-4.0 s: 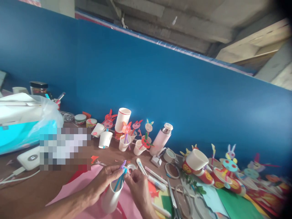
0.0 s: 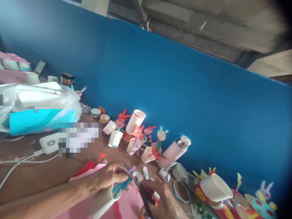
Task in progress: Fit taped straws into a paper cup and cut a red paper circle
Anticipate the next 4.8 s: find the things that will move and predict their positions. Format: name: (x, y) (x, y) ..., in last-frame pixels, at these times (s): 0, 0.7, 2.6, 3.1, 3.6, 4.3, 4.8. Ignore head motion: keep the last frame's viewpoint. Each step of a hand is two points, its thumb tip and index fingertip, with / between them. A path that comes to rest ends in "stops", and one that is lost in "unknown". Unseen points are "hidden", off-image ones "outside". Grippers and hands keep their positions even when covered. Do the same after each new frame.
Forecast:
white paper cup: (104, 200) (104, 197) (109, 183) (109, 186) (113, 186) (119, 182) (122, 181)
taped blue and purple straws: (123, 184) (122, 181) (122, 164) (121, 166) (121, 168) (124, 169) (125, 167)
black-handled scissors: (141, 193) (146, 186) (166, 195) (164, 191) (165, 193) (173, 198) (173, 198)
left hand: (132, 175)/(134, 182) (133, 170)/(130, 182) (125, 153)/(127, 158) (127, 157)/(128, 162) (127, 156)/(128, 161) (127, 158)/(129, 160) (127, 156)/(131, 158)
right hand: (144, 210)/(139, 186) (145, 198)/(141, 185) (176, 201)/(167, 193) (172, 197)/(165, 190) (173, 196)/(165, 190) (143, 202)/(138, 177) (135, 177)/(133, 178)

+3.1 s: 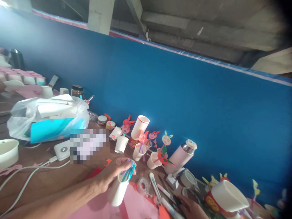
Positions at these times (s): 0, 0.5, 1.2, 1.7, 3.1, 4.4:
white paper cup: (119, 190) (122, 190) (128, 187) (130, 185) (134, 178) (132, 175)
taped blue and purple straws: (129, 170) (129, 172) (132, 174) (132, 171) (133, 168) (137, 165)
black-handled scissors: (173, 198) (174, 201) (182, 203) stops
left hand: (134, 161)/(135, 166) (134, 161)/(136, 166) (134, 162)/(136, 165) (134, 161)/(137, 163) (131, 158)/(133, 150) (136, 178)/(142, 168)
right hand: (182, 205)/(174, 197) (182, 204)/(174, 197) (152, 208)/(146, 182) (143, 182)/(140, 183) (148, 170)/(145, 175) (152, 172)/(148, 174)

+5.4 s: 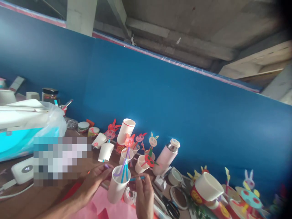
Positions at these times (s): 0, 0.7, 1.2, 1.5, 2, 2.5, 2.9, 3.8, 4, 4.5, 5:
white paper cup: (118, 185) (119, 189) (119, 189) (112, 196) (109, 202) (106, 211) (107, 215) (112, 198) (112, 194) (111, 195) (112, 196)
taped blue and purple straws: (124, 170) (122, 173) (120, 172) (117, 182) (116, 187) (116, 192) (117, 191) (117, 184) stops
right hand: (139, 176)/(136, 180) (137, 178)/(134, 181) (134, 179)/(130, 183) (129, 184)/(125, 194) (125, 189)/(119, 187) (125, 188)/(121, 198) (126, 186)/(122, 200) (131, 183)/(125, 186) (133, 185)/(126, 186) (130, 185)/(126, 186) (135, 181)/(131, 182)

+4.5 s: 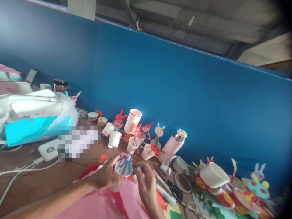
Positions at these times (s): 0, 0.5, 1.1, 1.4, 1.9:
white paper cup: (121, 175) (122, 175) (127, 183) (128, 182) (127, 185)
taped blue and purple straws: (126, 164) (126, 165) (129, 176) (129, 178) (129, 182)
left hand: (128, 179)/(129, 160) (127, 180)/(128, 155) (129, 197)/(132, 158) (132, 193)/(132, 161) (135, 195)/(132, 167)
right hand: (138, 168)/(134, 168) (142, 165)/(138, 165) (132, 170)/(130, 163) (135, 169)/(132, 172) (135, 170)/(132, 172)

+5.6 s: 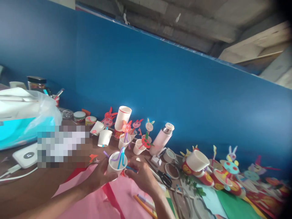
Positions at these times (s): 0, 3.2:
white paper cup: (116, 166) (121, 161)

